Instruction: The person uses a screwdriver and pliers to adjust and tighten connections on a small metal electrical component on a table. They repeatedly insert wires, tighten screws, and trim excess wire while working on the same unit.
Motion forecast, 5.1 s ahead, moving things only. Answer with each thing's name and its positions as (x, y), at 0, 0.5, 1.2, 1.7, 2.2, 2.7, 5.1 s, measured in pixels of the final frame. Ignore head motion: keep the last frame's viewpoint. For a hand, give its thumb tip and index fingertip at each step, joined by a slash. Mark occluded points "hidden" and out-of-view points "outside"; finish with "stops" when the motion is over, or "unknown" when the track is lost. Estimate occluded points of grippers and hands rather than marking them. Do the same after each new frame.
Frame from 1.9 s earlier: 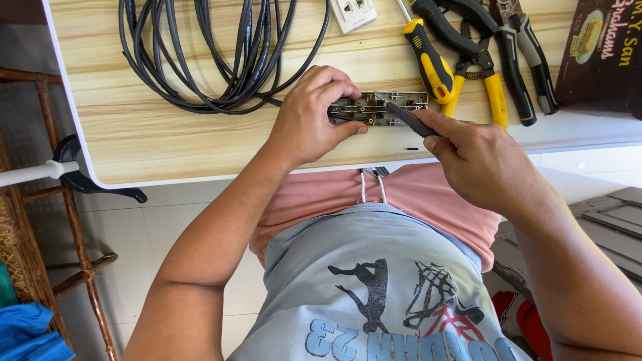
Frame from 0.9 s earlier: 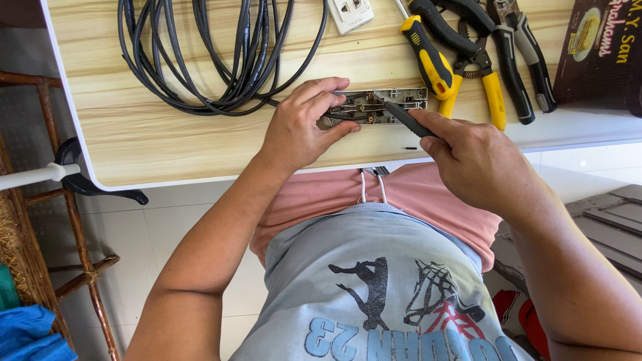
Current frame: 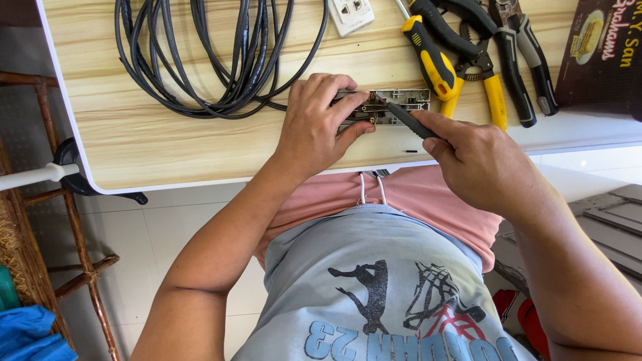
black and yellow utility knife: (417, 125) (431, 115) (514, 24) (511, 28) hidden hidden hidden
yellow and black screwdriver: (426, 51) (426, 51) (426, 51) (424, 47) (420, 39) (410, 49) (388, 54)
right hand: (428, 141)/(417, 111) (447, 125)/(438, 96) (440, 80)/(460, 37) (548, 0)/outside (432, 63)/(464, 5) (413, 73)/outside (378, 68)/(392, 20)

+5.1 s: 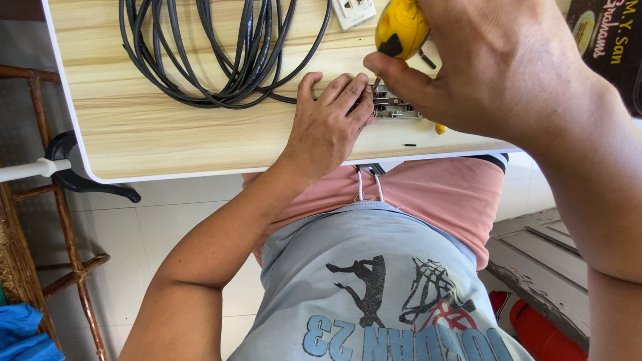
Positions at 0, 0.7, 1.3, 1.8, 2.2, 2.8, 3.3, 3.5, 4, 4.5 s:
yellow and black screwdriver: (397, 35) (397, 51) (385, 50) (382, 53) (388, 46) (386, 52) (386, 40) (389, 39) (399, 40) (386, 28)
left hand: (369, 119)/(369, 99) (369, 119)/(370, 101) (372, 121)/(368, 96) (384, 128)/(364, 87) (382, 123)/(363, 83) (382, 123)/(364, 85) (381, 123)/(363, 86) (382, 123)/(363, 86) (383, 124)/(364, 85) (379, 78)/(385, 69)
right hand: (384, 54)/(400, 5) (382, 81)/(411, 13) (376, 78)/(383, 29) (377, 79)/(386, 38) (370, 78)/(394, 22) (380, 77)/(387, 29) (370, 69)/(395, 18) (378, 61)/outside (396, 62)/(391, 5) (416, 51)/outside

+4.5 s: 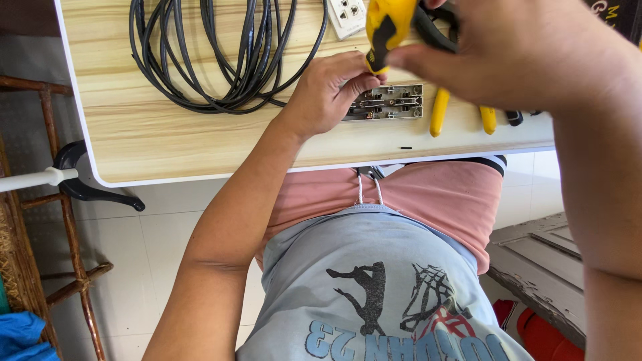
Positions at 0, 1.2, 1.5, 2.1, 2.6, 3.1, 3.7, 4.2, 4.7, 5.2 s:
black and yellow utility knife: hidden (504, 27) (485, 14) (416, 123) (411, 113) (406, 118) (398, 133) (385, 138) (375, 151) (378, 150)
right hand: (412, 55)/(427, 4) (505, 68)/(510, 61) (491, 23)/(500, 7) (428, 137)/(418, 112) (428, 122)/(415, 104) (423, 132)/(410, 108) (401, 146)/(403, 122) (375, 151)/(386, 123) (362, 156)/(375, 136) (365, 153)/(382, 132)

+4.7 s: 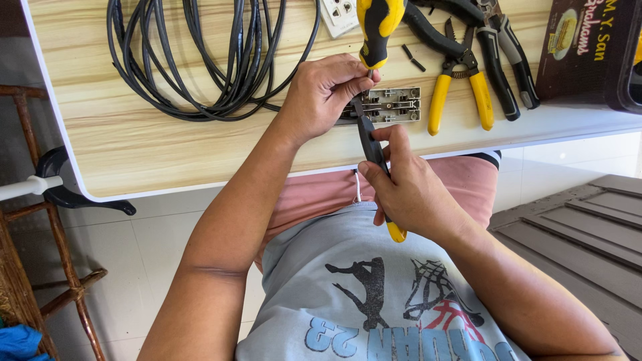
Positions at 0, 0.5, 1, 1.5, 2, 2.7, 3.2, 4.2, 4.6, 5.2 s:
black and yellow utility knife: (375, 158) (377, 157) (367, 170) (350, 172) (355, 169) (480, 15) hidden hidden hidden hidden
yellow and black screwdriver: (377, 27) (378, 30) (378, 31) (371, 35) (367, 37) (380, 33) (395, 58) (388, 70) (368, 82) (372, 65)
left hand: (372, 82)/(377, 75) (373, 82)/(378, 76) (374, 86)/(379, 78) (373, 88)/(377, 79) (373, 87)/(376, 80) (377, 89)/(382, 82) (365, 119)/(359, 96) (382, 135)/(363, 94) stops
right hand: (361, 165)/(374, 143) (364, 161)/(381, 138) (355, 152)/(369, 137) (346, 153)/(361, 138) (346, 155)/(362, 139) (477, 34)/(491, 12) (396, 84)/(366, 7) (393, 89)/(370, 33) (366, 110)/(358, 54) (368, 85)/(374, 25)

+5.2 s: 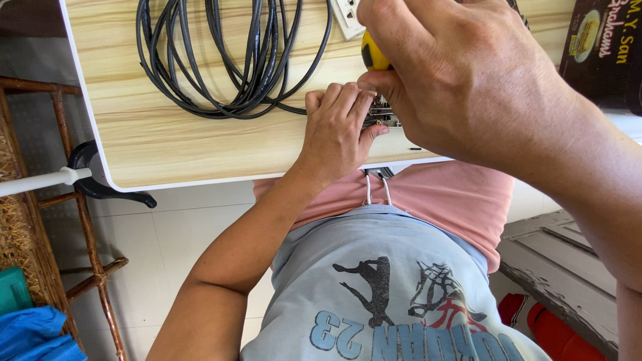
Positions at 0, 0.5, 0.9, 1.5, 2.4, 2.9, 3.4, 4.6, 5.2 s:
yellow and black screwdriver: (374, 54) (385, 47) (390, 42) (374, 76) (376, 74) (379, 68) (383, 56) (392, 58) (396, 53)
right hand: (371, 75)/(375, 16) (366, 75)/outside (363, 66)/outside (380, 104)/(384, 61) (385, 95)/(364, 46) (371, 96)/(378, 36) (369, 81)/(388, 26) (372, 77)/(397, 24) (376, 71)/(407, 12)

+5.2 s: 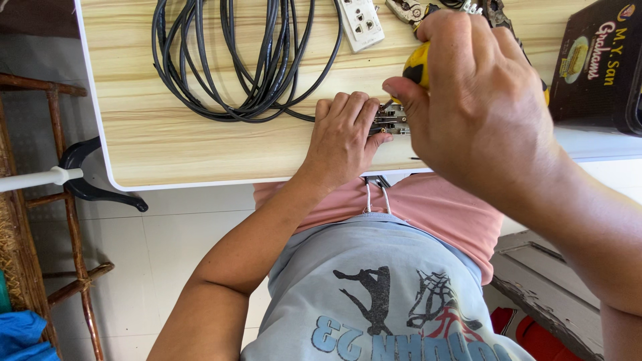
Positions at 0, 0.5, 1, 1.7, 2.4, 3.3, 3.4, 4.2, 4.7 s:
yellow and black screwdriver: (418, 67) (417, 81) (532, 34) (441, 70) (437, 76) (437, 76) (437, 76) (437, 76) (460, 59)
open outlet base with metal terminals: (389, 119) (389, 120) (392, 118) (387, 110) (392, 110) (397, 106) (397, 106) stops
left hand: (392, 140)/(377, 103) (391, 141)/(375, 103) (386, 148)/(378, 102) (368, 128)/(366, 125) (376, 134)/(374, 118) (373, 120)/(374, 111) (374, 120)/(375, 110) (376, 122)/(374, 117) (376, 125)/(374, 122)
right hand: (396, 83)/(431, 29) (412, 100)/(421, 54) (594, 63)/(639, 36) (447, 99)/(459, 90) (389, 143)/(392, 127) (390, 139)/(384, 125) (390, 137)/(385, 123) (447, 121)/(467, 85) (473, 94)/(499, 68)

